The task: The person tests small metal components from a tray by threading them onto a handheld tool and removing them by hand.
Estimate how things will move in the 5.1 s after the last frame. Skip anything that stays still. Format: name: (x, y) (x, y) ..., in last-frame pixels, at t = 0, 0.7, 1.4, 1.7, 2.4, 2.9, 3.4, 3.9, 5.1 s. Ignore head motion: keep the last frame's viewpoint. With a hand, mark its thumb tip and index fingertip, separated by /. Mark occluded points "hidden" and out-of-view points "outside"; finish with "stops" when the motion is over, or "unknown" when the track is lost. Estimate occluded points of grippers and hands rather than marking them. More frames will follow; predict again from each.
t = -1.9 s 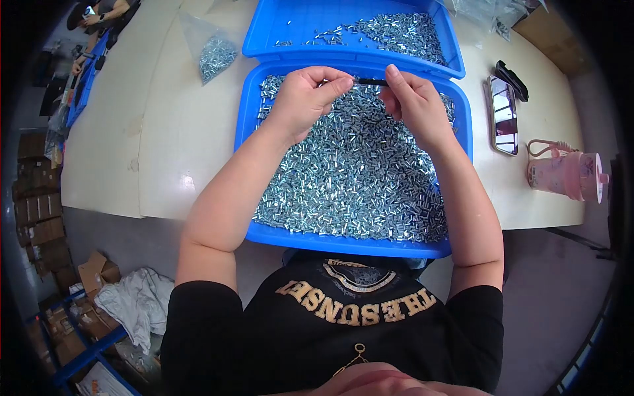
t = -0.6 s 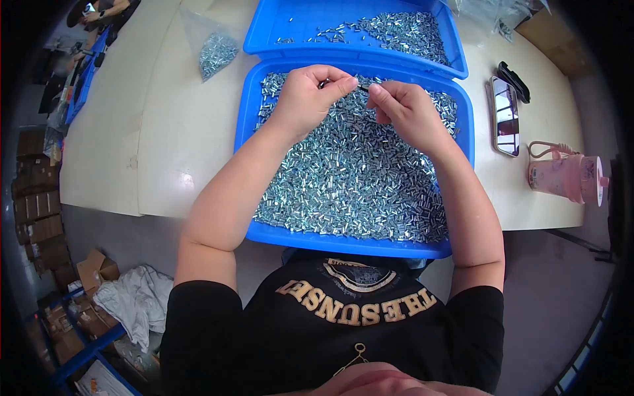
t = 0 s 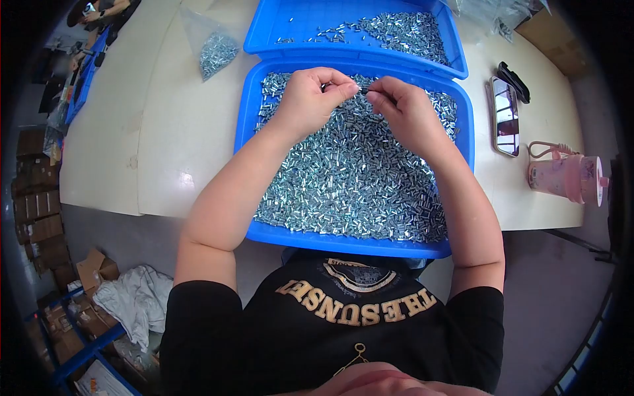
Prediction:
left hand: (355, 88)/(353, 88) (352, 81)/(356, 88) (358, 85)/(351, 94) (360, 89)/(350, 93) (348, 76)/(349, 90) (344, 82)/(358, 84) (342, 75)/(361, 83) (350, 89)/(355, 86) (356, 91)/(357, 98)

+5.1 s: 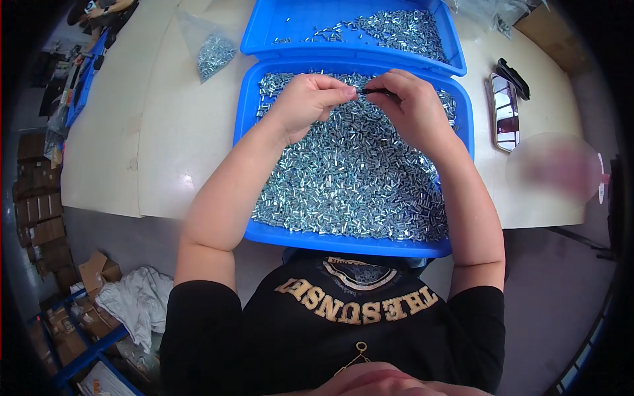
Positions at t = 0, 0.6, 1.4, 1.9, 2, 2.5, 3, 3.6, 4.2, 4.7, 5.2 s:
left hand: (353, 90)/(354, 97) (356, 94)/(355, 92) (358, 97)/(354, 90) (358, 95)/(354, 90) (357, 94)/(353, 90) (347, 73)/(354, 90) (356, 92)/(354, 93) (355, 86)/(355, 93) (353, 84)/(355, 102) (358, 93)/(354, 96) (358, 96)/(354, 95)

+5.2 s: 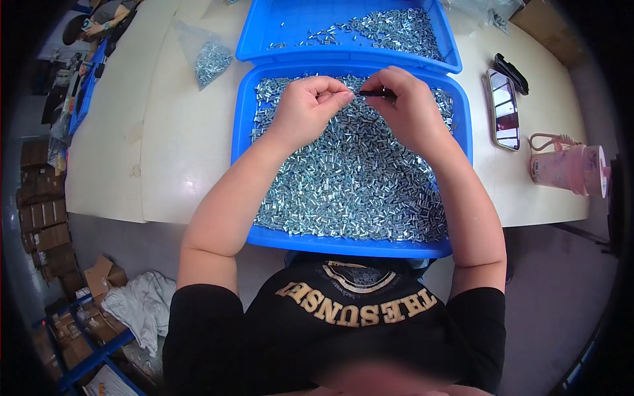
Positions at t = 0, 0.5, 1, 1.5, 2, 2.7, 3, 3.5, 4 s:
black handheld thread gauge tool: (376, 94) (380, 94) (382, 71) (373, 83) (372, 82) (379, 73) (376, 81) (369, 81) (363, 86)
small silver threaded component: (353, 94) (353, 95) (348, 80) (348, 88) (347, 88) hidden hidden hidden hidden
left hand: (351, 98)/(348, 97) (352, 98)/(348, 95) (346, 84)/(348, 86) (349, 93)/(344, 87) (349, 94)/(344, 88) (334, 86)/(350, 86) (328, 76)/(343, 85) (324, 68)/(338, 85) (322, 67)/(337, 80)
right hand: (367, 97)/(370, 92) (366, 97)/(367, 91) (385, 67)/(387, 64) (377, 76)/(384, 80) (372, 77)/(379, 87) (378, 75)/(383, 71) (370, 83)/(376, 78) (365, 86)/(375, 78) (360, 92)/(372, 85)

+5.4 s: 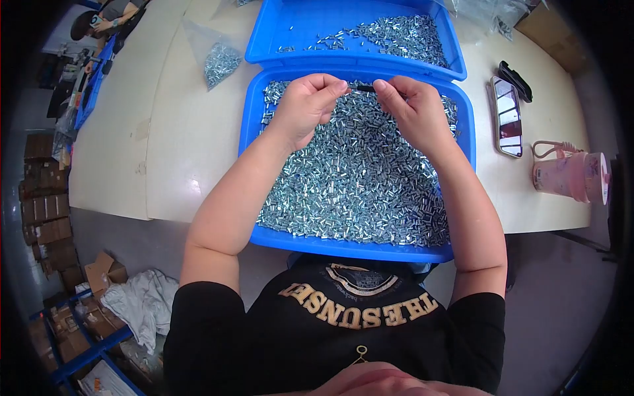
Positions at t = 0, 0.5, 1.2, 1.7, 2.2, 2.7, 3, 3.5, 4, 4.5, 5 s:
black handheld thread gauge tool: (371, 89) (372, 87) (374, 91) (368, 97) (372, 103) (371, 102) (379, 104) (379, 83) (377, 85) (373, 88) (372, 87)
left hand: (343, 80)/(346, 91) (342, 82)/(347, 81) (347, 85)/(351, 82) (345, 84)/(352, 89) (352, 96)/(356, 94) (353, 94)/(353, 100) (354, 98)/(351, 102) (342, 80)/(351, 92) (341, 79)/(348, 93) (347, 84)/(350, 84) (347, 86)/(350, 86)
right hand: (375, 86)/(384, 97) (370, 92)/(372, 95) (371, 87)/(369, 103) (370, 92)/(370, 108) (375, 97)/(371, 114) (373, 101)/(370, 109) (372, 108)/(373, 104) (381, 82)/(379, 77) (380, 85)/(380, 81) (380, 82)/(380, 93) (375, 84)/(377, 105)

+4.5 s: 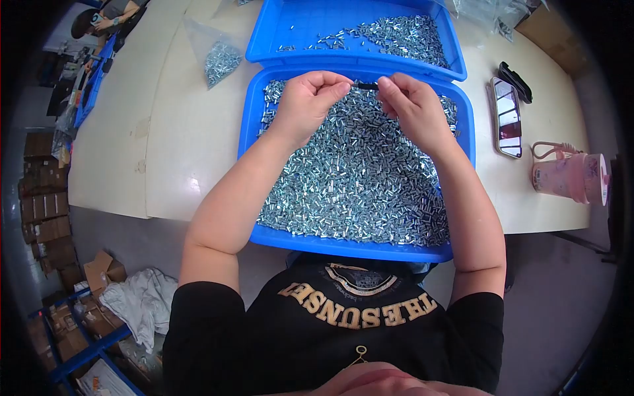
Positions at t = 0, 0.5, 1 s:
right hand: (380, 81)/(380, 92) (375, 83)/(377, 105) (377, 82)/(376, 97)

